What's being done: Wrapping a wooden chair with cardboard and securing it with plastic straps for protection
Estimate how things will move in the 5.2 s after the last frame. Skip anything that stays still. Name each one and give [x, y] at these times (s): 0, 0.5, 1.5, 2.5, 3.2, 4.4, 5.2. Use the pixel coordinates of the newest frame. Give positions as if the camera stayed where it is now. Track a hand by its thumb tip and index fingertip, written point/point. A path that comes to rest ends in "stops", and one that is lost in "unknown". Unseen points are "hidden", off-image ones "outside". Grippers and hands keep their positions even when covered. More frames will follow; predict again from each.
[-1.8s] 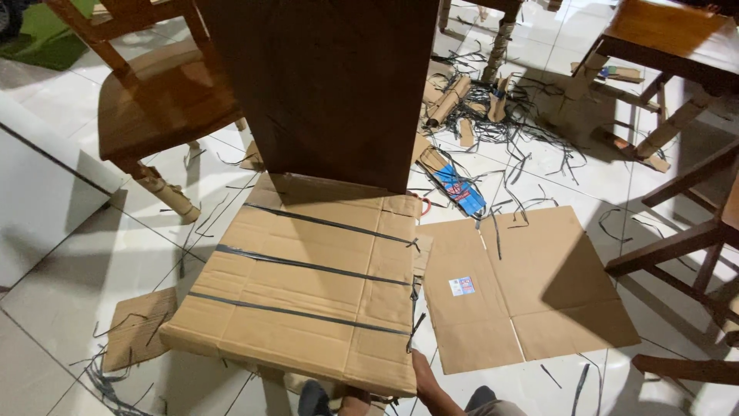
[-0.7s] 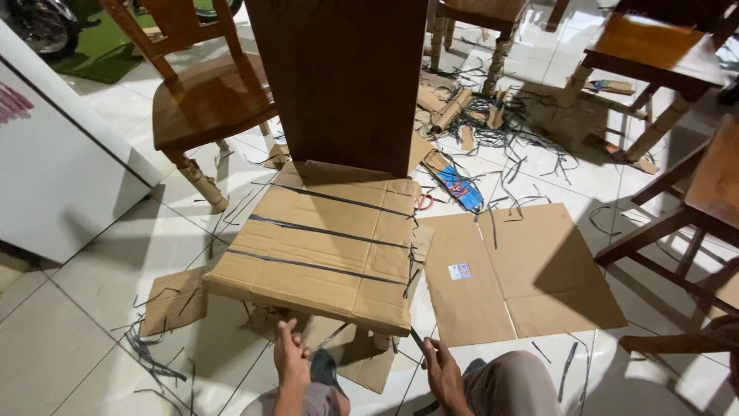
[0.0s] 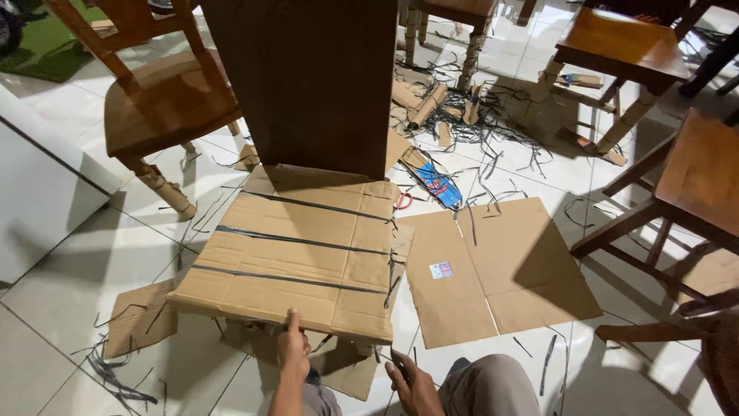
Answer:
dark wooden chair with cardboard-wrapped seat: [309, 215] [315, 218] [327, 226] stops
black plastic strap: [387, 357] [408, 363] [404, 366] [326, 379] [319, 397] [281, 376] [246, 346]
left hand: [293, 311]/[305, 319] [306, 313]/[308, 332] [338, 384]/[359, 380] outside outside [255, 380]/[256, 375] [246, 330]/[251, 322]
right hand: [389, 364]/[391, 353] [410, 377]/[407, 390] [375, 392]/[375, 406] [354, 400]/[349, 410] outside [309, 378]/[313, 384] [316, 415]/[320, 408]

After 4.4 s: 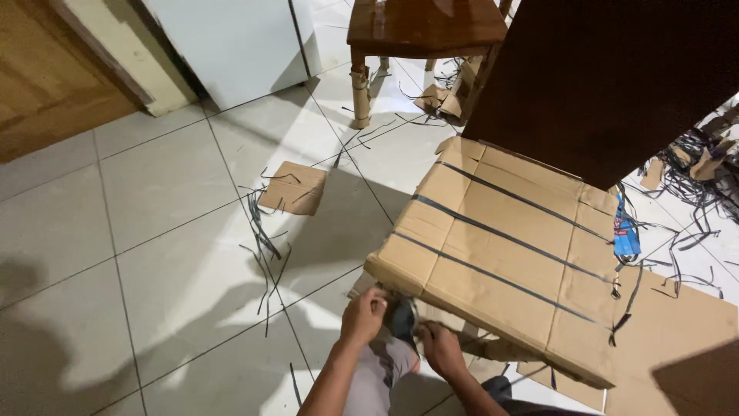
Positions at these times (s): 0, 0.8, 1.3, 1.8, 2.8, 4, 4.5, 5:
dark wooden chair with cardboard-wrapped seat: [517, 208] [517, 208] [517, 208] [517, 208] [514, 209] [515, 238] stops
black plastic strap: [401, 312] [377, 268] [364, 243] [360, 239] hidden hidden [601, 382] [641, 326]
left hand: [382, 302]/[383, 298] [383, 254]/[387, 250] [368, 245]/[367, 248] [349, 234]/[352, 233] [374, 225]/[373, 242] [369, 238]/[369, 254] [382, 197]/[379, 209] [370, 213]/[361, 217]
right hand: [422, 330]/[420, 336] [390, 357]/[393, 352] unknown

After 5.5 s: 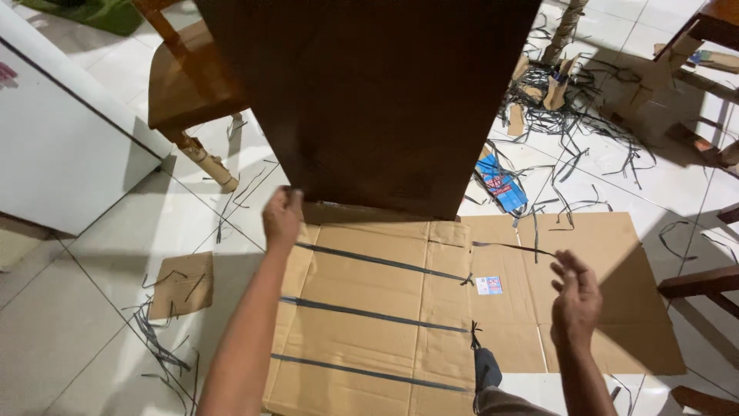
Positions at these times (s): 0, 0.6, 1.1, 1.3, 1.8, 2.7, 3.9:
black plastic strap: [510, 246] [482, 286] [475, 286] [474, 286] [474, 285] [488, 257] [376, 236]
left hand: [297, 190]/[299, 202] [414, 234]/[414, 232] [293, 210]/[299, 220] [271, 208]/[276, 214] [277, 201]/[281, 209] [381, 221]/[379, 225] [434, 250]/[438, 246]
right hand: [569, 272]/[564, 254] [527, 300]/[517, 288] [493, 291]/[482, 283] [492, 291]/[481, 284] [491, 289]/[479, 283] [534, 276]/[528, 263] [513, 262]/[506, 250]

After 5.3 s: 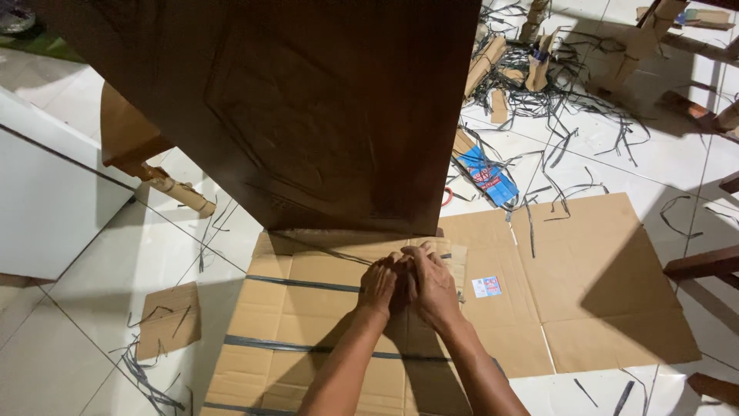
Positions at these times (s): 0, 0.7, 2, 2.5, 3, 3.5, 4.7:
black plastic strap: [346, 255] [348, 258] [343, 255] [366, 263] [335, 249] [329, 252] [392, 256]
left hand: [402, 266]/[408, 256] [396, 273]/[404, 272] [421, 263]/[423, 258] [341, 264]/[354, 240] [262, 234]/[265, 228] [256, 238]/[261, 235] [382, 259]/[390, 249]
right hand: [410, 271]/[404, 255] [408, 274]/[403, 258] [416, 273]/[420, 268] [408, 266]/[414, 270] [405, 266]/[407, 261] [384, 265]/[383, 270] [413, 256]/[411, 258]

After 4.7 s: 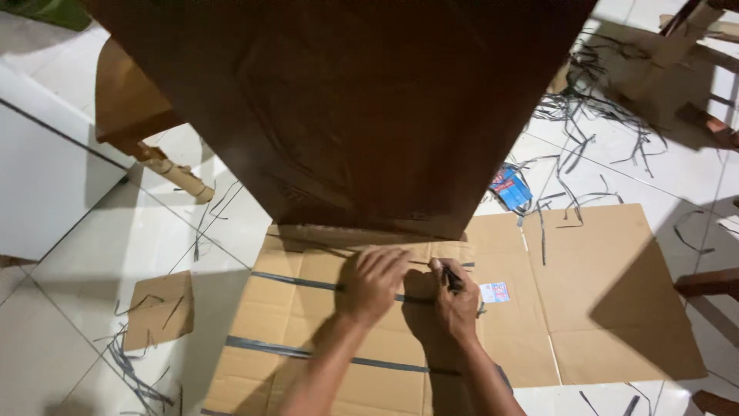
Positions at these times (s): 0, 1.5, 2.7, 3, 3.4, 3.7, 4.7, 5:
black plastic strap: [413, 261] [388, 253] [386, 252] [383, 253] [383, 252] [383, 251] [386, 251] [395, 247]
left hand: [404, 265]/[413, 254] [460, 263]/[464, 253] [454, 268]/[461, 256] [456, 267]/[457, 265] [464, 262]/[462, 257] [464, 263]/[463, 258] [463, 263]/[463, 250] [465, 261]/[460, 260]
right hand: [435, 262]/[432, 264] [491, 259]/[487, 253] [478, 274]/[467, 261] [473, 276]/[461, 253] [471, 257]/[471, 252] [465, 270]/[464, 257] [473, 258]/[469, 253] [483, 258]/[485, 251]

